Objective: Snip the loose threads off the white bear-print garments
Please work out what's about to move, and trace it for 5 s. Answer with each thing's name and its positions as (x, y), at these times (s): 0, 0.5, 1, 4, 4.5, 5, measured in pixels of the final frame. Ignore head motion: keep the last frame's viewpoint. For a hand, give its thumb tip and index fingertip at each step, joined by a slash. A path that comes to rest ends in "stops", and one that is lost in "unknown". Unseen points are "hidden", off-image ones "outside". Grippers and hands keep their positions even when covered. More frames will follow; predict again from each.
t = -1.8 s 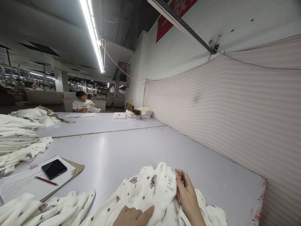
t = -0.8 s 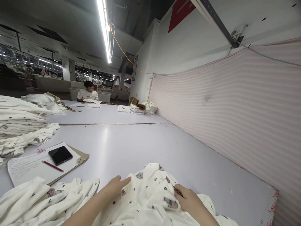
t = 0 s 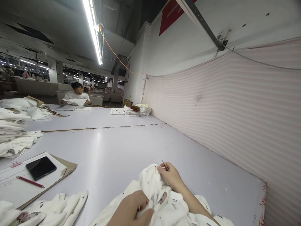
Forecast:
black thread snips: (165, 166) (163, 174) (158, 184) hidden (198, 186) (191, 204)
white bear-print garment: (155, 198) (154, 202) (152, 204) (149, 201) (161, 196) (158, 199)
left hand: (147, 208)/(139, 211) (155, 185)/(154, 185) (150, 189)/(150, 190) (138, 190)/(134, 192) unknown
right hand: (158, 168)/(159, 168) (155, 178)/(157, 174) (161, 186)/(159, 186) (162, 203)/(159, 201) (192, 176)/(190, 171) (181, 199)/(177, 199)

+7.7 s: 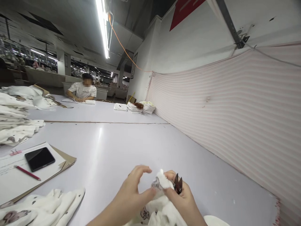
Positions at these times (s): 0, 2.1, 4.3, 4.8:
white bear-print garment: (159, 204) outside hidden (159, 184)
bunch of white bear-print garments: (214, 222) outside hidden outside
left hand: (158, 196)/(160, 184) outside/(171, 216) unknown

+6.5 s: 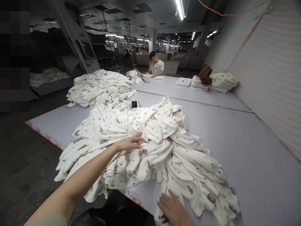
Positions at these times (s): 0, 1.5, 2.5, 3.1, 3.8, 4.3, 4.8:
white bear-print garment: (150, 135) (171, 113) (171, 113) hidden hidden hidden hidden
bunch of white bear-print garments: (183, 166) (177, 115) (177, 115) hidden hidden hidden hidden
stack of white bear-print garments: (96, 141) (126, 130) hidden (153, 105) hidden hidden hidden
red pencil: (130, 107) (130, 107) (130, 107) (128, 104) (126, 99) (124, 98) (123, 97)
left hand: (142, 147)/(145, 140) (113, 143)/(111, 140) unknown
right hand: (170, 209)/(161, 203) (158, 125)/(157, 124) unknown

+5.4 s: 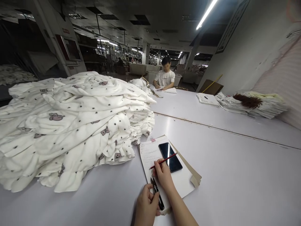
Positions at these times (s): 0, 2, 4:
red pencil: (163, 161) (156, 161) (156, 161)
left hand: (157, 190)/(155, 188) (3, 121)/(16, 119) unknown

